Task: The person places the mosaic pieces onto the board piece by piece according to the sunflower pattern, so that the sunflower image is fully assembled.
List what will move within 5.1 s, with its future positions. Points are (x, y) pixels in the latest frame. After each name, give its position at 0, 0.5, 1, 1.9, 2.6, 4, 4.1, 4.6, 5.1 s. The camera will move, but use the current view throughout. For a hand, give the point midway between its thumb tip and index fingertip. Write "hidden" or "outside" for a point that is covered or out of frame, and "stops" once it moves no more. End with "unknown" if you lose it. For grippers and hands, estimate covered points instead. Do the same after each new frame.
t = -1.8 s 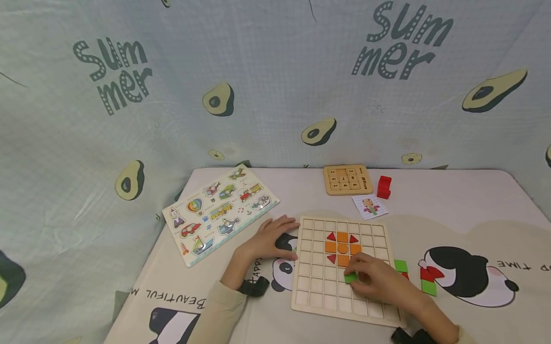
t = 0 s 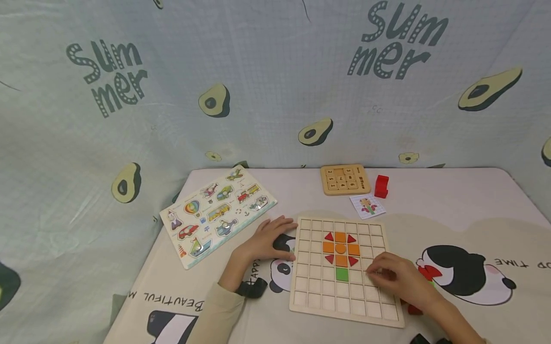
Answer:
red quarter-circle tile: (402, 277) (401, 278) (402, 279) (400, 274) (374, 278) (356, 277) stops
right hand: (363, 276) (391, 283) (398, 282) (392, 277) (366, 283) (353, 283) (354, 283) (369, 285) (392, 290)

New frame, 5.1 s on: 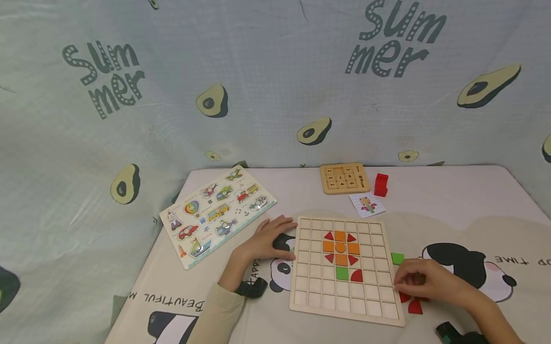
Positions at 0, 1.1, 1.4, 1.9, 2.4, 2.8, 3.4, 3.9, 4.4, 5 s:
red quarter-circle tile: (405, 296) (405, 287) (406, 284) (393, 280) (373, 278) stops
right hand: (392, 288) (398, 291) (398, 290) (388, 288) (370, 288) (359, 281) (364, 288) (364, 282) (363, 282) (375, 275)

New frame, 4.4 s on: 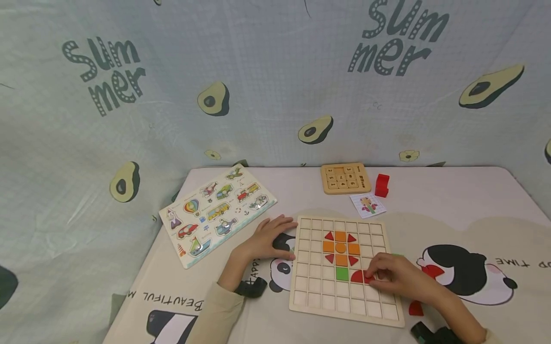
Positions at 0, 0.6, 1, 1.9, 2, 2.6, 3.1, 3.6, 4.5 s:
red quarter-circle tile: hidden (421, 297) (421, 297) (418, 292) (416, 289) (410, 286) (407, 282) (392, 282) (358, 277)
right hand: (363, 282) (376, 275) (389, 274) (408, 295) (407, 293) (399, 289) (395, 285) (380, 287) (351, 283)

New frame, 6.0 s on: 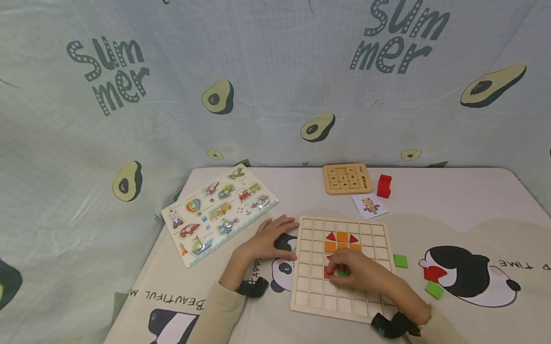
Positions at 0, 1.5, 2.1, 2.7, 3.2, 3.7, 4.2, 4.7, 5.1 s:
red quarter-circle tile: (418, 310) (418, 310) (418, 310) (414, 304) (403, 294) (384, 289) (362, 287) (344, 283) (331, 278)
right hand: (325, 279) (386, 293) (411, 309) (409, 306) (396, 298) (376, 293) (355, 292) (338, 288) (324, 282)

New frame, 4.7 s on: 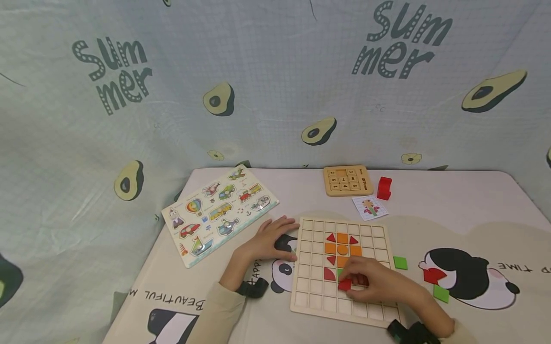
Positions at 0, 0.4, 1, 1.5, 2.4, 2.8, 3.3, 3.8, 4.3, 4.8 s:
red quarter-circle tile: (344, 285) (331, 279) (317, 273) stops
right hand: (338, 289) (324, 283) (314, 279) (313, 277) (336, 284) (357, 279) (387, 268) (396, 265) (396, 263) (388, 268)

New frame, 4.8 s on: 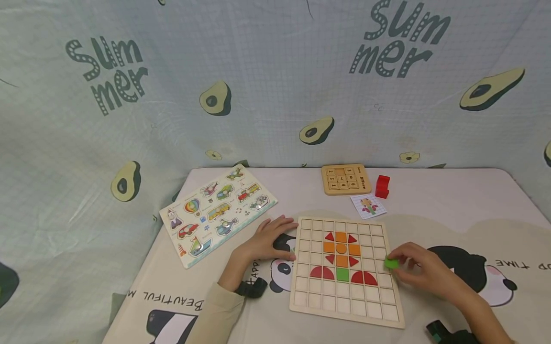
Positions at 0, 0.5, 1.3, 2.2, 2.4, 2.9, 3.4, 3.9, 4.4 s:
green square tile: (392, 264) (371, 274) (346, 288) stops
right hand: (387, 266) (366, 277) (342, 295) (346, 288) (360, 281) (393, 275) (409, 274) (417, 274) (418, 279)

